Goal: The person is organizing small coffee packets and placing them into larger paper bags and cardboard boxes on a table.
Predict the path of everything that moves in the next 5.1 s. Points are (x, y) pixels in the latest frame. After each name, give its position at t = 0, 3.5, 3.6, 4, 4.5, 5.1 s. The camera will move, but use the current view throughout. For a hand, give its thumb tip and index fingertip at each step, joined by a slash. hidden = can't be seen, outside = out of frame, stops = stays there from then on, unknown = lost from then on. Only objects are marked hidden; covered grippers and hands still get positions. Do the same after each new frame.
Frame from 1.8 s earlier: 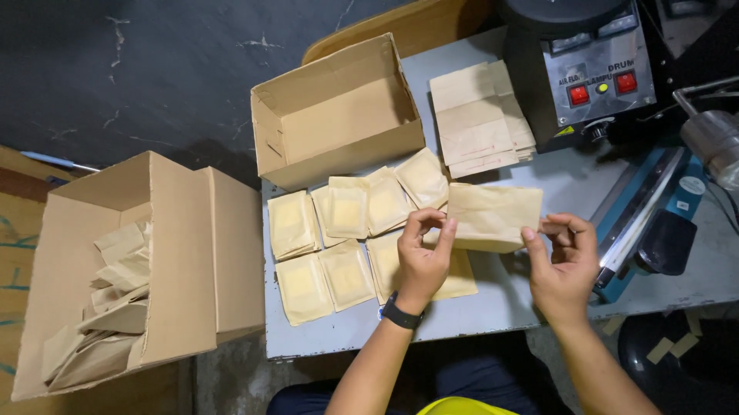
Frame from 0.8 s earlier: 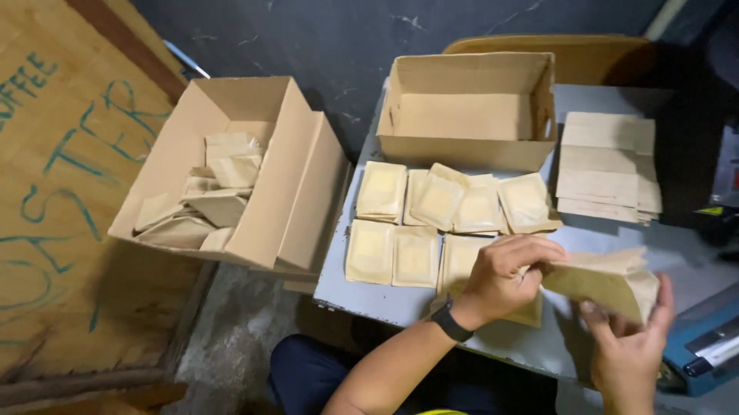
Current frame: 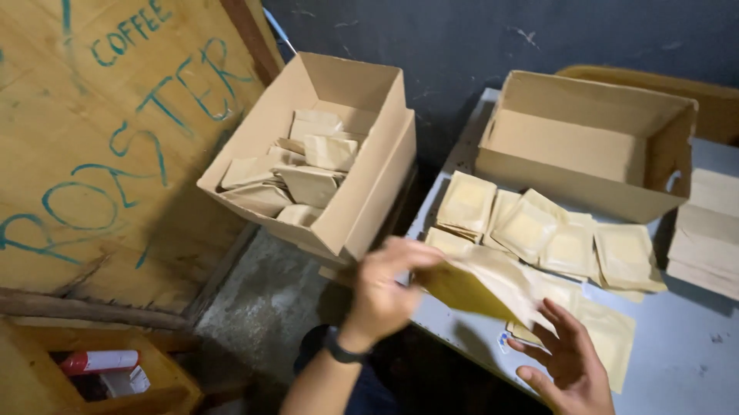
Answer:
folded brown paper bag: (479, 286) (347, 117) stops
brown paper bag: hidden outside outside outside (549, 340) (549, 393)
right hand: (524, 369)/(549, 307) (686, 280)/(720, 229) (696, 262)/(715, 231) (719, 277)/(718, 270) (566, 407)/(549, 388) (591, 409)/(578, 395)

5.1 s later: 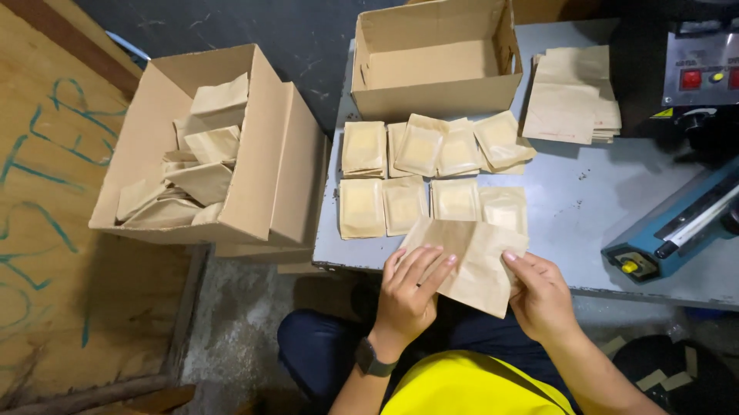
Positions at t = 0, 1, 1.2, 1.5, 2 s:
brown paper bag: (464, 261) (453, 270) (452, 262) (451, 263) (442, 253)
left hand: (427, 278)/(454, 260) (465, 333)/(448, 283) (456, 325)/(451, 281) (458, 308)/(445, 292) (428, 274)/(417, 285)
right hand: (507, 263)/(495, 256) (469, 321)/(458, 287) (463, 323)/(458, 286) (458, 321)/(454, 283) (496, 280)/(504, 290)

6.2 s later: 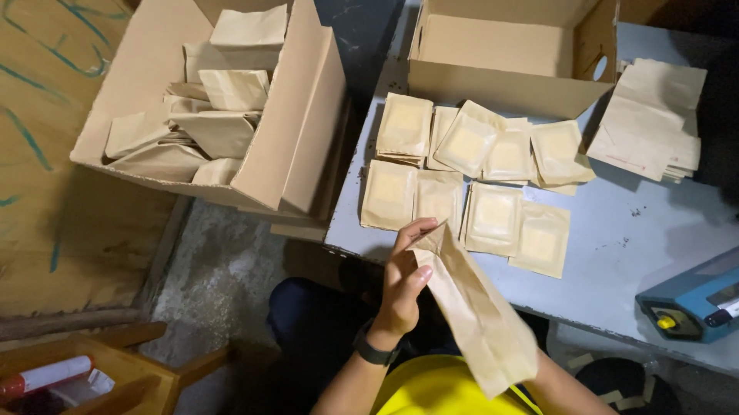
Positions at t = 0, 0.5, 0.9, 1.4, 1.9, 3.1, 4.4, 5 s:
brown paper bag: (476, 309) (471, 317) (453, 316) (386, 286) (373, 258) (368, 245) (378, 245) (379, 243)
small tan coffee packet: (492, 218) (492, 218) (492, 218) (492, 218) (492, 218) (496, 224) (502, 225) (503, 240)
left hand: (429, 268)/(435, 221) (416, 270)/(429, 228) (392, 247)/(411, 229) (321, 244)/(350, 231) (313, 227)/(351, 208) (312, 229)/(354, 207) (324, 224)/(358, 205) (324, 222)/(354, 204)

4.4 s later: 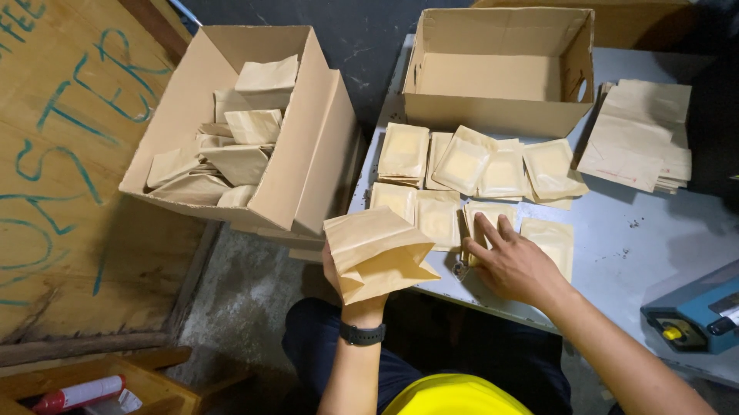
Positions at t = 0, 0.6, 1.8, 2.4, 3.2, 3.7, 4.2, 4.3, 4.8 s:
brown paper bag: (379, 252) (380, 251) (399, 255) (396, 248) (399, 252) (403, 251) (405, 252) (405, 251) (414, 253)
small tan coffee packet: (490, 228) (487, 239) (407, 278) hidden hidden hidden hidden hidden hidden
small tan coffee packet: hidden hidden (482, 237) (479, 238) (480, 235) (521, 232) (437, 293) (436, 285) hidden
left hand: (329, 234)/(360, 216) (329, 232)/(356, 216) (345, 240)/(383, 218) (346, 245)/(374, 224) (349, 242)/(377, 221) (352, 235)/(381, 224) (351, 239)/(380, 224) (350, 239)/(379, 218) (359, 241)/(398, 217)
right hand: (479, 265)/(464, 236) (506, 241)/(507, 214) (431, 305)/(411, 281) (484, 282)/(473, 237) (474, 268)/(474, 229) (518, 232)/(509, 219) (454, 310)/(436, 284) (453, 304)/(433, 274) (444, 283)/(430, 275)

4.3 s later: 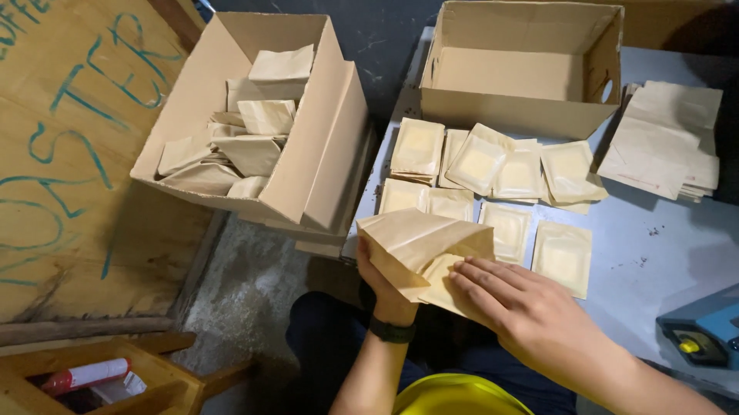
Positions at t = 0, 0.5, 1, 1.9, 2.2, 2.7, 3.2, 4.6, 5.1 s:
brown paper bag: (419, 249) (429, 252) (425, 263) (421, 263) (422, 263) (425, 259) (433, 269) (366, 288) (367, 286)
small tan coffee packet: (506, 233) (506, 233) (506, 233) (499, 232) (530, 231) (464, 324) hidden hidden hidden
small tan coffee packet: (404, 196) (404, 196) (404, 196) (404, 196) (404, 196) (404, 196) (404, 196) (399, 210) (409, 211)
left hand: (364, 235)/(393, 215) (372, 237)/(412, 215) (379, 248)/(419, 228) (373, 252)/(402, 232) (371, 244)/(402, 229) (374, 246)/(396, 235) (378, 254)/(413, 233) (317, 272)/(353, 247) (315, 274)/(350, 247)
right hand: (471, 308)/(451, 275) (459, 284)/(445, 276) (468, 281)/(445, 277) (510, 250)/(498, 226) (546, 246)/(525, 223) (486, 340)/(453, 301) (451, 318)/(450, 308) (412, 232)/(377, 215) (397, 226)/(384, 218)

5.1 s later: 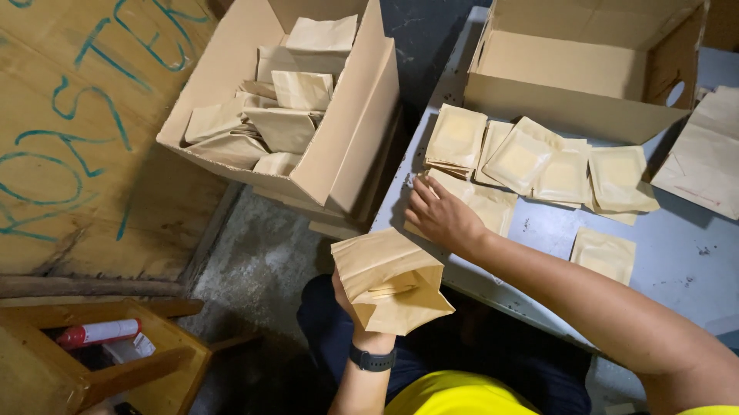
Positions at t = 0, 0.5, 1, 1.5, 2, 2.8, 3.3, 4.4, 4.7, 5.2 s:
brown paper bag: (390, 279) (393, 281) (409, 276) (418, 271) (430, 263) (440, 256) (445, 257) (455, 266) (443, 265) (421, 266)
small tan coffee packet: (436, 204) (460, 216) (487, 223) (499, 227) (590, 218) (471, 296) hidden hidden hidden hidden
small tan coffee packet: (493, 212) (523, 228) (560, 252) (596, 260) stops
small stack of tan coffee packets: hidden hidden (461, 212) (476, 204) stops
left hand: (339, 261)/(376, 237) (342, 262)/(379, 237) (357, 254)/(394, 230) (369, 247)/(406, 224) (380, 244)/(413, 226) (391, 239)/(419, 229) (398, 238)/(416, 222) (403, 234)/(426, 226) (390, 243)/(435, 225) (376, 238)/(407, 223)
right hand: (424, 219)/(410, 209) (451, 223)/(440, 215) (510, 232)/(474, 216) (534, 241)/(493, 202) (604, 191)/(615, 228) (489, 305)/(457, 289) (457, 279)/(459, 276) (458, 309)/(459, 303) (461, 314)/(461, 311) (501, 250)/(504, 213)

